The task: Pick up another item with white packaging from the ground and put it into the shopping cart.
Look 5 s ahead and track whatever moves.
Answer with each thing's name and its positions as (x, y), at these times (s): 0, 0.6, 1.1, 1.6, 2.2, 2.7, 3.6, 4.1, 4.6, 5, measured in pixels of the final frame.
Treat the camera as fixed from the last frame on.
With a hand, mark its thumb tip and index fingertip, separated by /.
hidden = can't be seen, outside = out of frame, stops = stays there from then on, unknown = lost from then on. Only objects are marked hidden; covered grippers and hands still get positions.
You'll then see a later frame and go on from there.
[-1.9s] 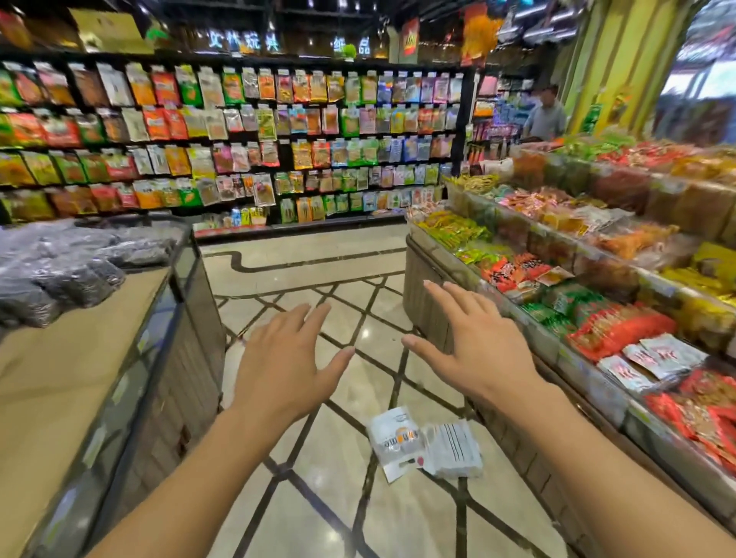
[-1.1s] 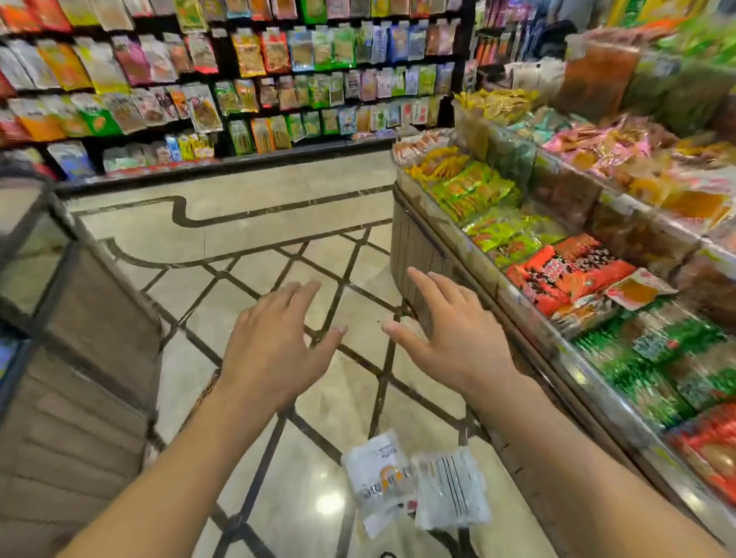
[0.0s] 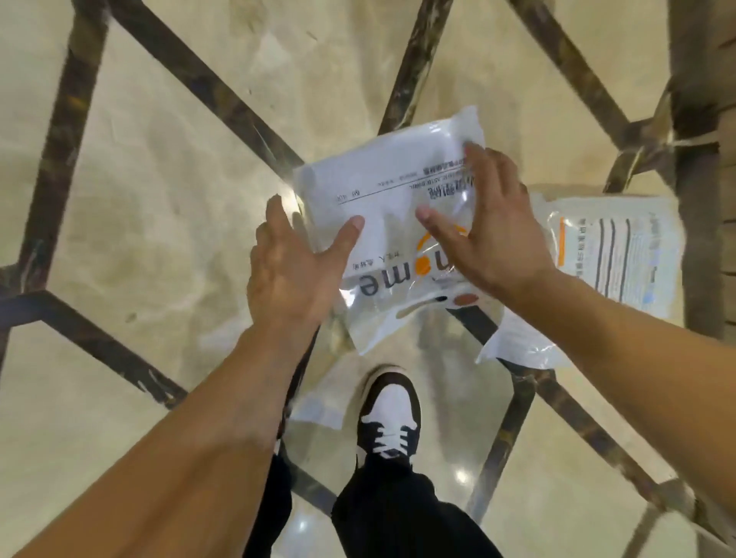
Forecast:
white plastic bowl package: (393, 224) (394, 223) (380, 239) hidden hidden hidden hidden hidden hidden hidden
left hand: (357, 214)/(277, 192) (353, 197)/(316, 213) (305, 204)/(280, 215) unknown
right hand: (420, 209)/(470, 154) (418, 179)/(468, 187) (428, 223)/(481, 199) unknown

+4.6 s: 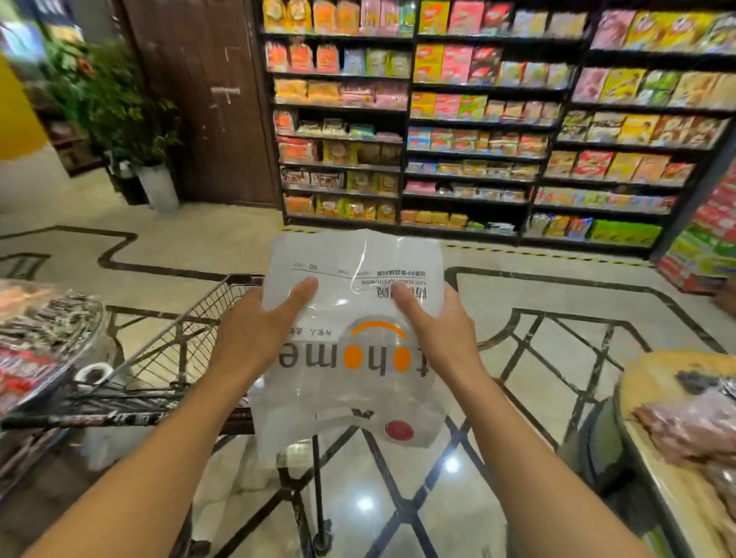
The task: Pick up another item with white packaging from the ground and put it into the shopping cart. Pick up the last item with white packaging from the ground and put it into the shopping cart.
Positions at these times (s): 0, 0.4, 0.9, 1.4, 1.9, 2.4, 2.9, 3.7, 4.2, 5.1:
white plastic bowl package: (351, 341) (313, 286) (251, 285) (234, 347) (222, 367) (227, 370) (226, 320) hidden hidden hidden
left hand: (309, 277)/(305, 296) (276, 245)/(275, 275) (218, 274)/(214, 292) (204, 341)/(201, 369) (182, 370)/(183, 394) (196, 366)/(187, 396) (158, 313)/(115, 336) unknown
right hand: (398, 282)/(411, 282) (333, 242)/(341, 242) (257, 255)/(262, 251) (225, 326)/(224, 321) (200, 345)/(207, 348) (199, 345)/(212, 350) (191, 293)/(173, 284) (95, 501)/outside unknown

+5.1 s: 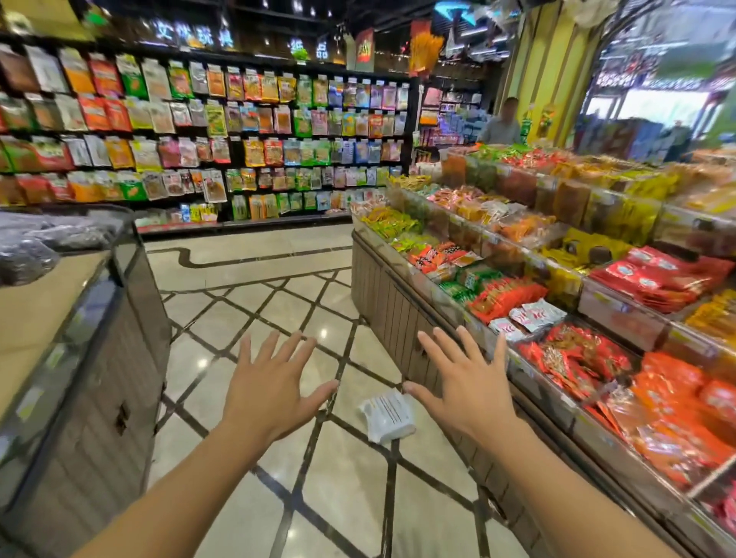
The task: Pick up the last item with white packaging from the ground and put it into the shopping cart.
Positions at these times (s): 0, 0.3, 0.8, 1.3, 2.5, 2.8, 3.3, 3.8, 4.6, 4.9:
white plastic bowl package: (388, 415) (388, 415) (388, 415) (388, 415) (388, 418) (388, 419) (392, 408) (407, 332) (497, 242) (541, 250)
left hand: (338, 373)/(313, 330) (346, 305)/(329, 286) (378, 270)/(365, 264) (381, 329)/(373, 331) (383, 408)/(377, 400) (384, 409)/(378, 402) (388, 397)/(380, 391) (405, 323)/(403, 317) (503, 219)/(516, 222) (542, 215)/(571, 223)
right hand: (404, 377)/(419, 328) (396, 306)/(411, 281) (402, 278)/(412, 265) (403, 323)/(415, 326) (394, 410)/(414, 425) (393, 413)/(411, 427) (399, 400)/(414, 411) (418, 326)/(436, 330) (518, 229)/(554, 233) (568, 225)/(640, 240)

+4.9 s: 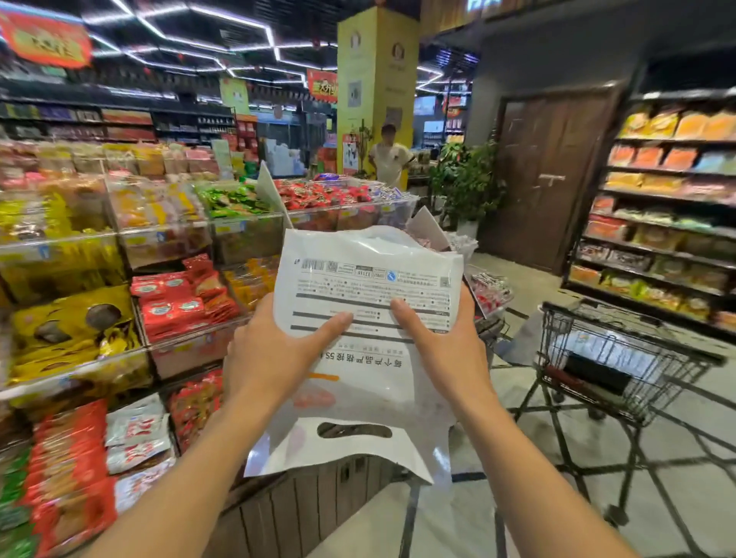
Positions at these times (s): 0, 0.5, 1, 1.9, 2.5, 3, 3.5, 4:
white plastic bowl package: (363, 345) (610, 310) (693, 261) outside outside (706, 244) (656, 255) (629, 300)
left hand: (348, 312)/(308, 299) (616, 276)/(556, 264) (696, 232)/(652, 233) outside outside (704, 233)/(672, 238) (654, 245)/(628, 251) (620, 296)/(604, 304)
right hand: (396, 299)/(439, 272) (659, 272)/(698, 257) outside outside outside (718, 228)/(722, 227) (656, 241)/(647, 239) (624, 287)/(615, 289)

